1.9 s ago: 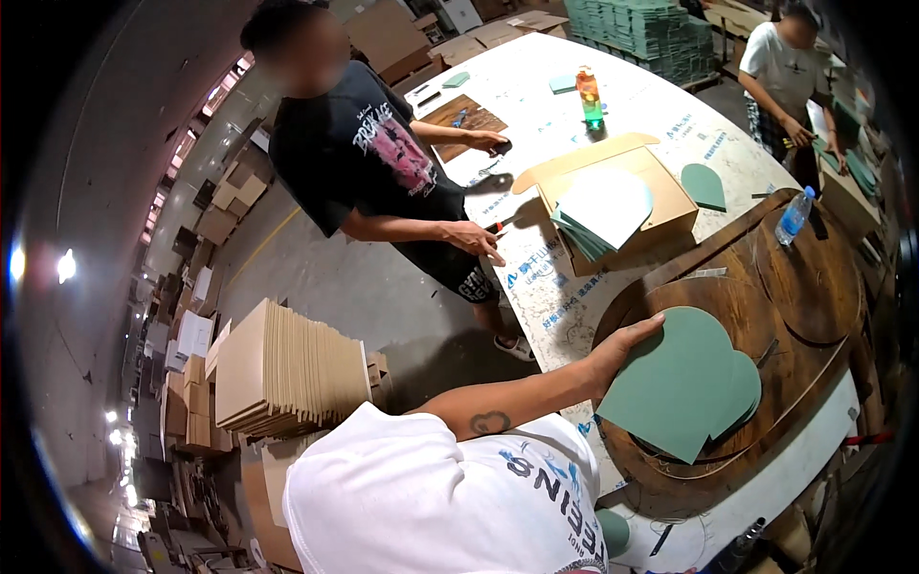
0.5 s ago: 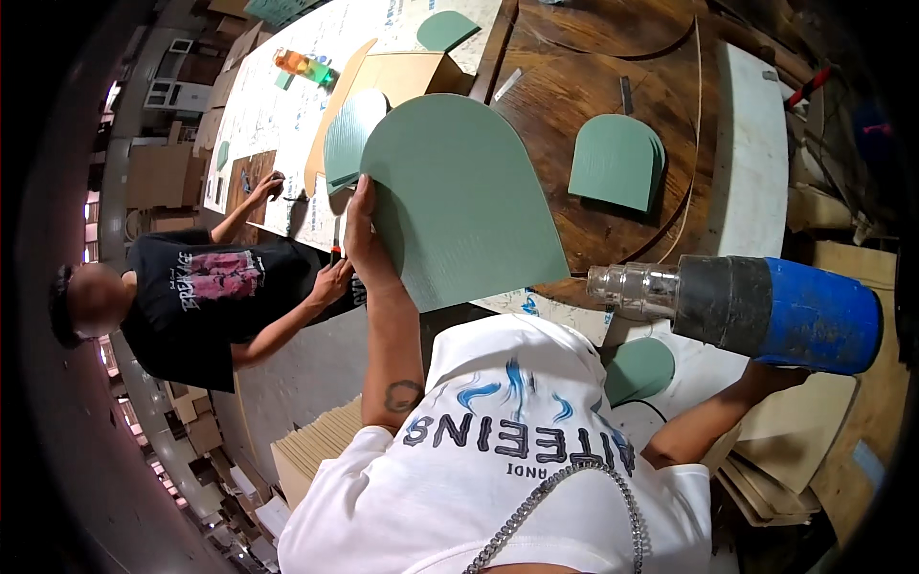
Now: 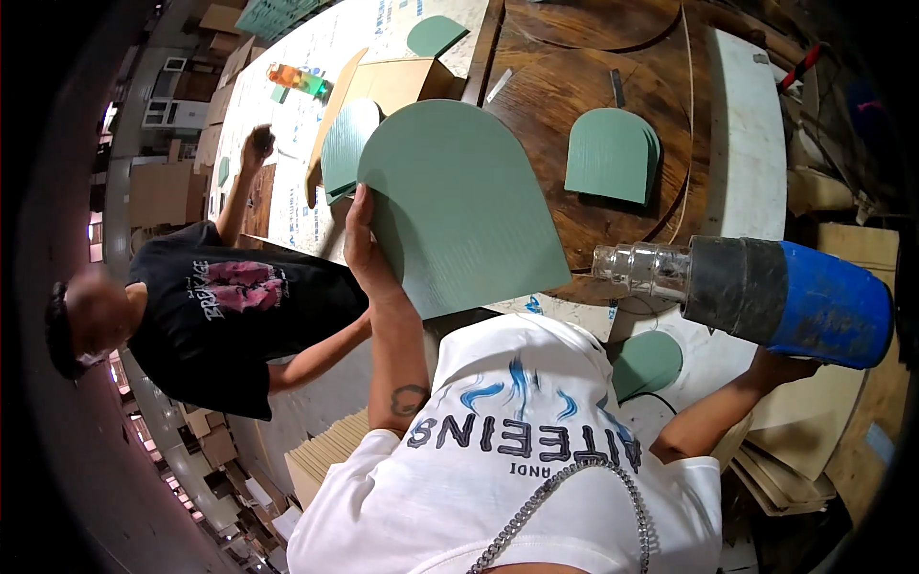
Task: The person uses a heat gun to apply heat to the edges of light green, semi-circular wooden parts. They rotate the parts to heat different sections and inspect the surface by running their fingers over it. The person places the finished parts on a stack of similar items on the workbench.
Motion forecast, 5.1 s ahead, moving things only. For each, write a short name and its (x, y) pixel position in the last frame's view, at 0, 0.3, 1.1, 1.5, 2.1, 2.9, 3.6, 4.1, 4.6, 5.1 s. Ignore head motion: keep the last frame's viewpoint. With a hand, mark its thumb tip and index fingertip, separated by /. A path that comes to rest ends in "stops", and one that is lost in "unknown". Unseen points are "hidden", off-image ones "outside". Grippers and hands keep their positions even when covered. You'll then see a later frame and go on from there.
light green arched wooden panel: (459, 211) (458, 212) (454, 227) (449, 227) (463, 216) (467, 216) (472, 220) (468, 206) stops
blue and black heat gun: (768, 298) (771, 301) (778, 301) (776, 305) (783, 300) (788, 289) (777, 274) (769, 283) (766, 275) (762, 282)
left hand: (349, 219)/(349, 188) (342, 219)/(343, 188) (338, 233)/(327, 202) (345, 238)/(342, 205) (359, 230)/(367, 188) (355, 220)/(376, 186) (365, 227)/(389, 184) (361, 217)/(365, 182) (354, 215)/(354, 184) (365, 217)/(361, 183)
right hand: (786, 309)/(826, 320) (788, 312)/(828, 322) (797, 322)/(833, 326) (803, 333)/(834, 328) (800, 315)/(834, 320) (815, 326)/(844, 327) (805, 304)/(832, 308) (818, 323)/(825, 309) (802, 309)/(825, 304) (809, 314)/(827, 309)

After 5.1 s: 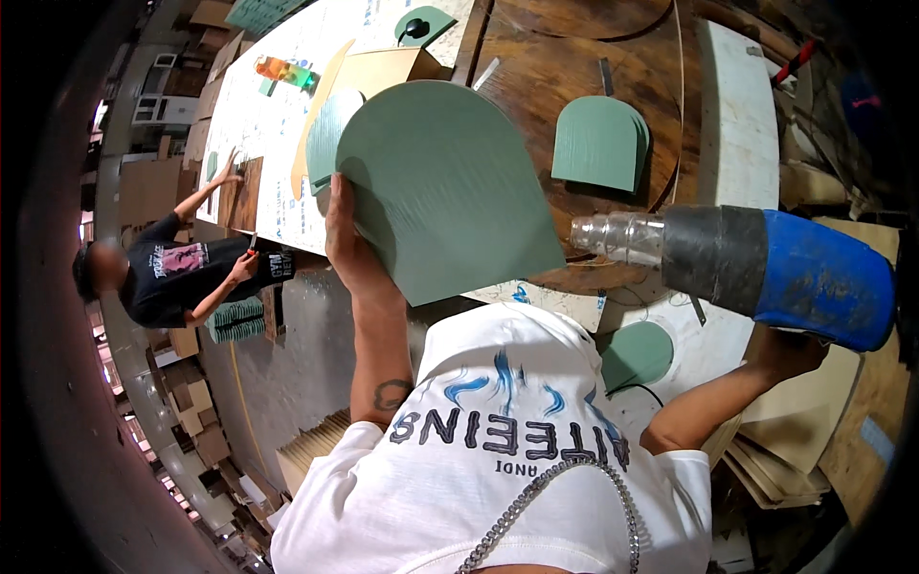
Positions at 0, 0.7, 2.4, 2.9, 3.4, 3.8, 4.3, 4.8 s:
light green arched wooden panel: (447, 194) (417, 192) (446, 213) (444, 217) (441, 217) (439, 215) (476, 207) (506, 186)
blue and black heat gun: (754, 268) (727, 284) (724, 276) stops
left hand: (344, 203)/(342, 168) (322, 195)/(334, 166) (350, 222)/(350, 187) (347, 233)/(335, 196) (344, 236)/(332, 198) (344, 228)/(342, 191) (357, 227)/(382, 185) (332, 221)/(421, 176)
right hand: (803, 301)/(822, 296) (711, 288)/(719, 301) (517, 328)/(550, 220) (523, 319)/(552, 236) (527, 322)/(555, 259) (531, 319)/(564, 272) (558, 312)/(569, 265) (619, 280)/(619, 226)

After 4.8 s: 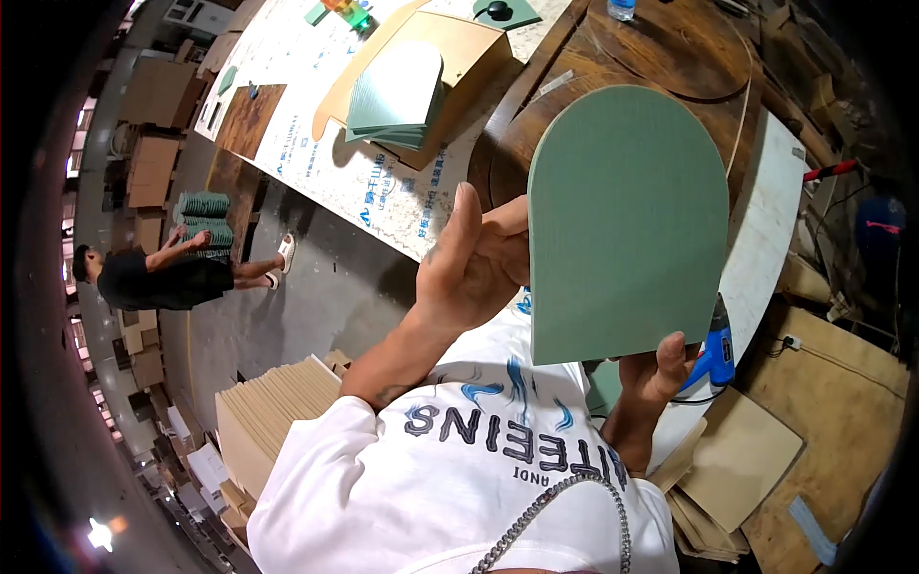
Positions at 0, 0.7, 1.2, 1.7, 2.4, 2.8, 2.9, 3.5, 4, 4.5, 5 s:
light green arched wooden panel: (626, 227) (649, 220) (671, 209) (655, 208) (696, 217) (697, 205) (702, 200) (722, 197) (750, 207) (777, 209) (759, 191)
left hand: (431, 190)/(569, 188) (541, 265)/(581, 196) (601, 261)/(556, 145) (650, 420)/(676, 336) (676, 400)/(713, 330) (690, 413)/(725, 296) (702, 407)/(732, 284) (710, 415)/(756, 278) (681, 451)/(743, 330) (711, 446)/(772, 308) (706, 454)/(765, 299)
right hand: (674, 340)/(679, 288) (694, 329)/(689, 278) (664, 313)/(667, 300) (641, 319)/(664, 295) (645, 314)/(672, 275) (637, 304)/(684, 277) (639, 305)/(687, 276) (650, 313)/(700, 270) (654, 309)/(720, 274) (675, 301)/(746, 278) (643, 294)/(721, 268)

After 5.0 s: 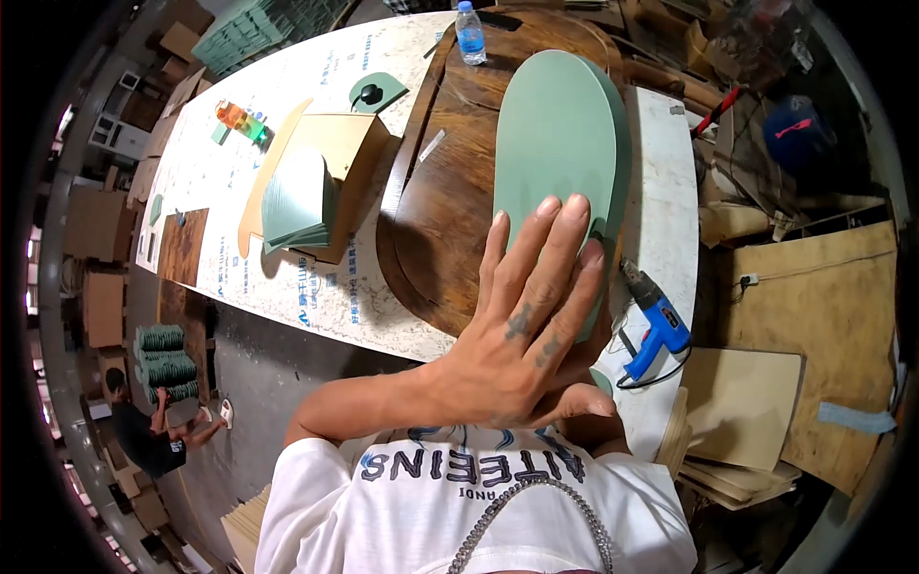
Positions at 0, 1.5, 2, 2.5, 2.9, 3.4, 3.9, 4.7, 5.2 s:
light green arched wooden panel: (560, 169) (548, 171) (513, 200) (422, 231) (413, 226) (434, 240) (445, 253) (504, 251) (556, 230)
left hand: (610, 407)/(592, 253) (563, 426)/(587, 385) (318, 267)/(339, 238) (325, 258)/(333, 216) (320, 258)/(330, 217) (342, 260)/(354, 227) (348, 274)/(368, 240) (315, 262)/(316, 264) (310, 258)/(315, 266)
right hand: (509, 300)/(564, 249) (563, 253)/(552, 252) (562, 315)/(570, 273) (554, 297)/(544, 269) (548, 299)/(534, 262) (511, 287)/(539, 234) (598, 267)/(573, 266) (573, 255)/(565, 230) (602, 239)/(589, 226)

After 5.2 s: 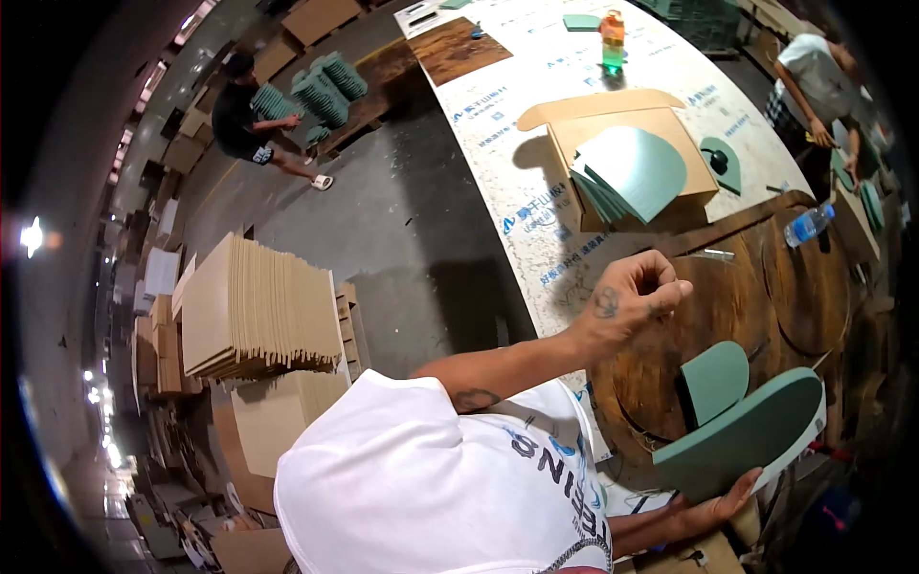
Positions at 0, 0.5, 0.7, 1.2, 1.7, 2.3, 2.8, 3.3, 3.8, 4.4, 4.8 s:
light green arched wooden panel: (744, 433) (701, 420) (705, 412) (707, 389) (715, 374) (710, 343) (714, 315) (717, 286) (715, 294) (724, 298) (712, 289)
blue and black heat gun: (680, 522) (680, 522) (680, 522) (680, 522) (676, 518) (672, 513) (676, 514) (751, 538) (750, 550) (755, 531) (751, 535)
left hand: (689, 288)/(677, 291) (715, 330)/(715, 354) (732, 323)/(725, 345) (711, 256)/(718, 289) (678, 244)/(744, 308) (694, 299)/(698, 312) (690, 263)/(699, 285) (678, 224)/(696, 216) (672, 226)/(691, 217) (688, 234)/(706, 232) (664, 227)/(685, 213)
right hand: (756, 473)/(752, 451) (705, 418)/(680, 399) (723, 445)/(706, 417) (715, 477)/(703, 468) (724, 463)/(709, 456) (668, 517)/(662, 539) (663, 514)/(649, 529) (722, 545)/(731, 553) (733, 559)/(740, 572) (733, 543)/(743, 556) (735, 546)/(746, 566)

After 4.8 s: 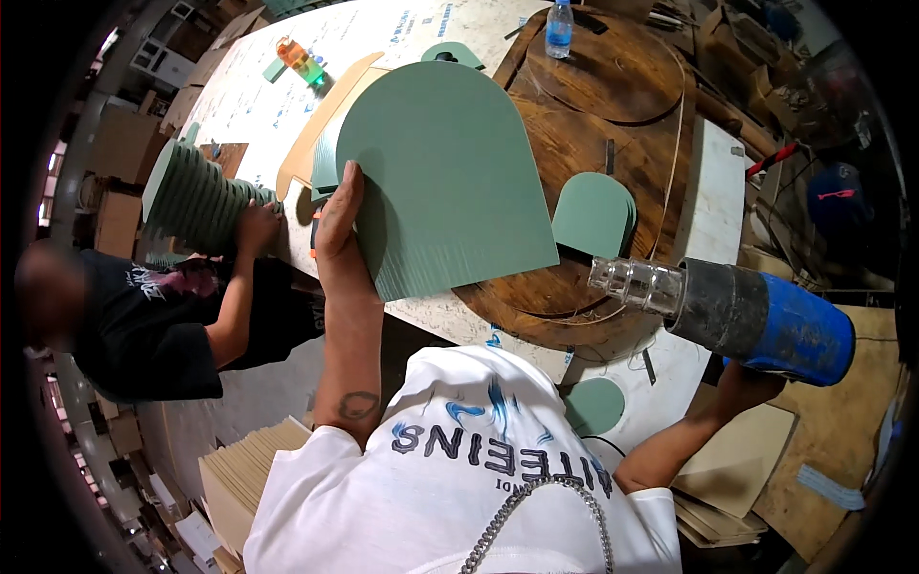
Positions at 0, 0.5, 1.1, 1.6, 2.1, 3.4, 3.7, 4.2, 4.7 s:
light green arched wooden panel: (444, 182) (421, 179) (420, 181) (421, 185) stops
blue and black heat gun: (744, 317) (742, 333) (732, 344) (730, 341) (732, 339) (729, 353) (724, 350) (726, 350) (732, 333)
left hand: (345, 194)/(360, 161) (334, 186)/(349, 161) (326, 192)/(338, 164) (329, 196)/(340, 167) (331, 202)/(340, 170) stops
right hand: (748, 332)/(782, 334) (757, 356)/(798, 360) (746, 352)/(776, 355) (749, 348)/(778, 354) stops

